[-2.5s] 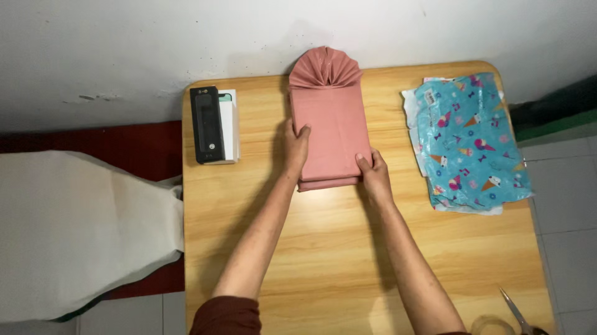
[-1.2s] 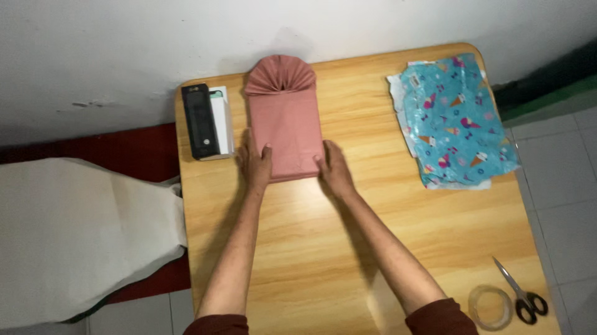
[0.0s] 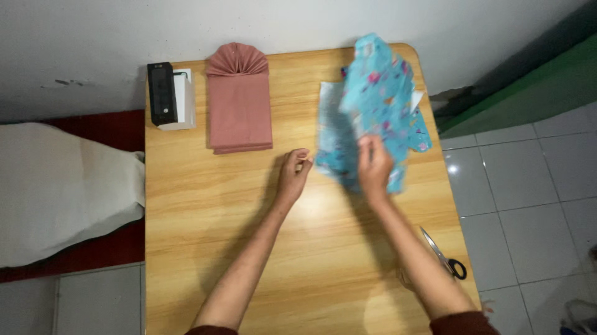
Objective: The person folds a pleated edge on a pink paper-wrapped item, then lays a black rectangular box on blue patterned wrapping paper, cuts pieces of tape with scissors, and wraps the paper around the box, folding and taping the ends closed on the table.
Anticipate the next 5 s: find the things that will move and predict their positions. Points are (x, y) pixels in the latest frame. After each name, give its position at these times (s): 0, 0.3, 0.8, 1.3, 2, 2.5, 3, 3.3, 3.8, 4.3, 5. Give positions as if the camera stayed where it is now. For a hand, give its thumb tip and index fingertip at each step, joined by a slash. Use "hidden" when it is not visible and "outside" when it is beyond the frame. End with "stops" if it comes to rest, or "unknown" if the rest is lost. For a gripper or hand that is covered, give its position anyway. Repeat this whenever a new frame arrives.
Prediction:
bunch of blue patterned wrapping papers: (371, 119) (317, 172) (316, 189) (308, 197) (354, 129) (381, 107) stops
blue patterned wrapping sheet with white back: (418, 128) (418, 128) (418, 128) (402, 101) (488, 43) (360, 128) (110, 212) (31, 204) (105, 280) outside outside
black rectangular box: (162, 93) (162, 93) (162, 93) (162, 93) (162, 93) (162, 93) (162, 93) (161, 89) (261, 182) (339, 269) (341, 273)
left hand: (313, 158)/(309, 149) (296, 178)/(291, 167) (257, 178)/(259, 175) (290, 197)/(253, 165) (330, 135)/(325, 132) (309, 150)/(300, 138) (186, 224)/(181, 215) (184, 223)/(178, 212) (204, 250)/(199, 237) (253, 295)/(246, 283) (254, 286)/(243, 270)
right hand: (366, 139)/(363, 139) (323, 193)/(323, 194) (312, 235)/(315, 200) (400, 151)/(413, 130) (514, 93)/(517, 89) (381, 171)/(384, 162) (207, 141)/(218, 132) (154, 117)/(176, 84) (285, 194)/(270, 193) (341, 296)/(354, 273) (277, 317)/(277, 289)

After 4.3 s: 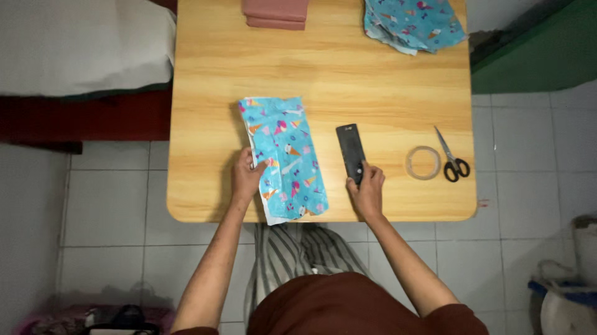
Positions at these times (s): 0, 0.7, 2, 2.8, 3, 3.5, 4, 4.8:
blue patterned wrapping sheet with white back: (284, 160) (268, 158) (256, 147) (257, 146) (255, 148) (257, 149) (263, 151) (285, 147)
black rectangular box: (352, 154) (354, 154) (354, 154) (354, 154) (354, 154) (354, 154) (352, 152) (249, 159)
left hand: (270, 161)/(264, 150) (275, 144)/(266, 129) (242, 180)/(230, 152) (241, 114)/(219, 92) (216, 109)/(188, 88) (254, 183)/(241, 159) (261, 179)/(248, 156) (214, 182)/(209, 166)
right hand: (349, 179)/(365, 160) (294, 171)/(296, 149) (242, 148)/(242, 126) (290, 120)/(301, 100) (309, 119)/(325, 103) (286, 169)/(291, 152) (348, 175)/(365, 153) (246, 182)/(259, 160)

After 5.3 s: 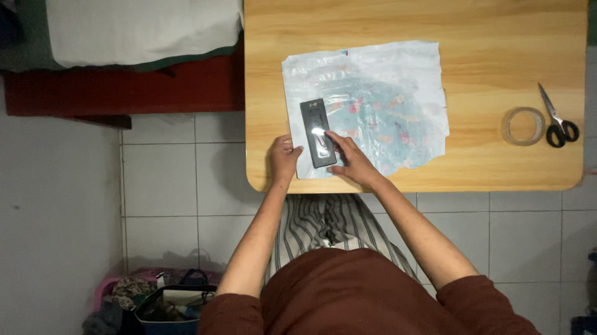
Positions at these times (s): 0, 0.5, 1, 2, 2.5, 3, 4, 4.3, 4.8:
blue patterned wrapping sheet with white back: (366, 108) (364, 108) (365, 108) (368, 106) (366, 106) (351, 96) (355, 104) stops
black rectangular box: (318, 133) (318, 127) (316, 126) (320, 125) (322, 121) (306, 112) stops
roll of clear tape: (522, 127) (522, 127) (522, 127) (522, 127) (522, 127) (522, 127) (516, 143) (531, 148) (526, 155)
left hand: (305, 146)/(293, 134) (308, 142)/(293, 140) (306, 142)/(290, 132) (317, 145)/(307, 118) (320, 138)/(299, 113) (287, 125)/(272, 101) (524, 161)/(521, 145) (534, 169)/(540, 153) (538, 162)/(531, 165)
right hand: (329, 173)/(329, 134) (323, 167)/(333, 132) (324, 164)/(330, 132) (326, 150)/(341, 123) (331, 144)/(341, 123) (356, 135)/(358, 124) (541, 148)/(532, 150) (565, 142)/(557, 147) (555, 153)/(546, 157)

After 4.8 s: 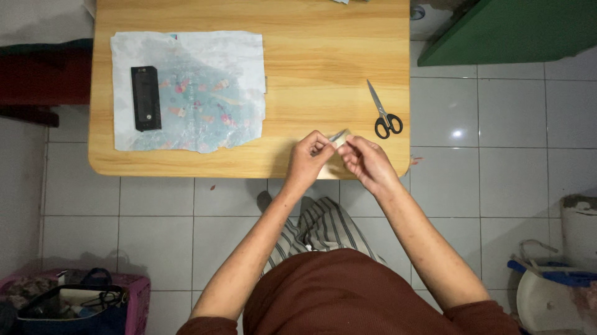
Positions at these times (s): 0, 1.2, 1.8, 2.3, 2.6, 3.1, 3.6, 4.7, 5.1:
roll of clear tape: (338, 141) (321, 155) (323, 155) (315, 158) (299, 159) (264, 182) (241, 190) (340, 152) (346, 173)
left hand: (333, 146)/(330, 149) (316, 138)/(317, 139) (316, 138)/(318, 138) (311, 142)/(312, 142) (291, 143)/(294, 144) (265, 146)/(267, 151) (252, 153)/(254, 159) (340, 161)/(339, 152) (349, 175)/(348, 176)
right hand: (351, 138)/(346, 142) (330, 153)/(325, 155) (331, 155)/(324, 156) (321, 160)/(318, 160) (304, 160)/(300, 160) (263, 169)/(262, 165) (236, 176)/(240, 171) (347, 142)/(351, 138) (356, 156)/(347, 145)

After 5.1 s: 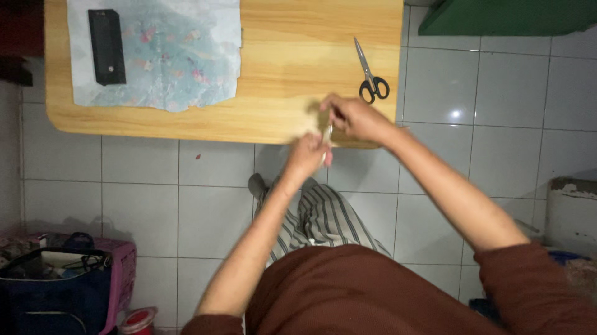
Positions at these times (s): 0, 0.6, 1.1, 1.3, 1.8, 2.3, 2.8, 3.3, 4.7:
roll of clear tape: (326, 140) (333, 177) (331, 176) (332, 175) (331, 179) (331, 181) (331, 182) (329, 184) (317, 174)
black-handled scissors: (368, 75) (368, 75) (368, 75) (368, 75) (370, 76) (379, 169) (362, 169) (362, 168) (310, 141)
left hand: (329, 142)/(329, 143) (340, 155)/(339, 155) (338, 156)/(339, 157) (338, 156)/(339, 156) (338, 158)/(339, 157) (338, 158)/(340, 157) (339, 156)/(340, 159) (339, 159)/(341, 160) (325, 156)/(320, 150)
right hand: (335, 120)/(326, 108) (335, 134)/(331, 125) (338, 142)/(341, 111) (341, 128)/(345, 104) (366, 91)/(383, 81) (384, 190)/(398, 180) (370, 177)/(383, 179) (369, 175)/(385, 176) (327, 150)/(325, 135)

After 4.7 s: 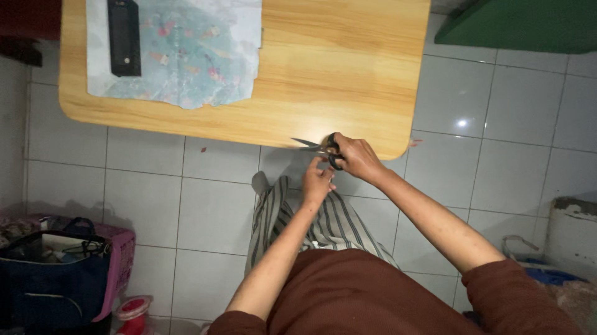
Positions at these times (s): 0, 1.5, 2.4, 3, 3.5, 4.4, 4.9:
roll of clear tape: (326, 181) (326, 184) (327, 187) (327, 188) (317, 196) (317, 175) (319, 177)
black-handled scissors: (322, 148) (330, 128) (360, 174) (363, 173) (351, 165) (309, 126) (313, 126)
left hand: (336, 163)/(330, 157) (336, 165)/(339, 165) (332, 165)/(337, 169) (334, 168)/(337, 171) (323, 181)/(330, 181) (320, 156)/(320, 153) (324, 155)/(324, 153)
right hand: (338, 158)/(337, 143) (340, 142)/(345, 125) (367, 183)/(384, 183) (364, 181)/(384, 177) (347, 184)/(360, 176) (316, 139)/(319, 123) (322, 138)/(325, 122)

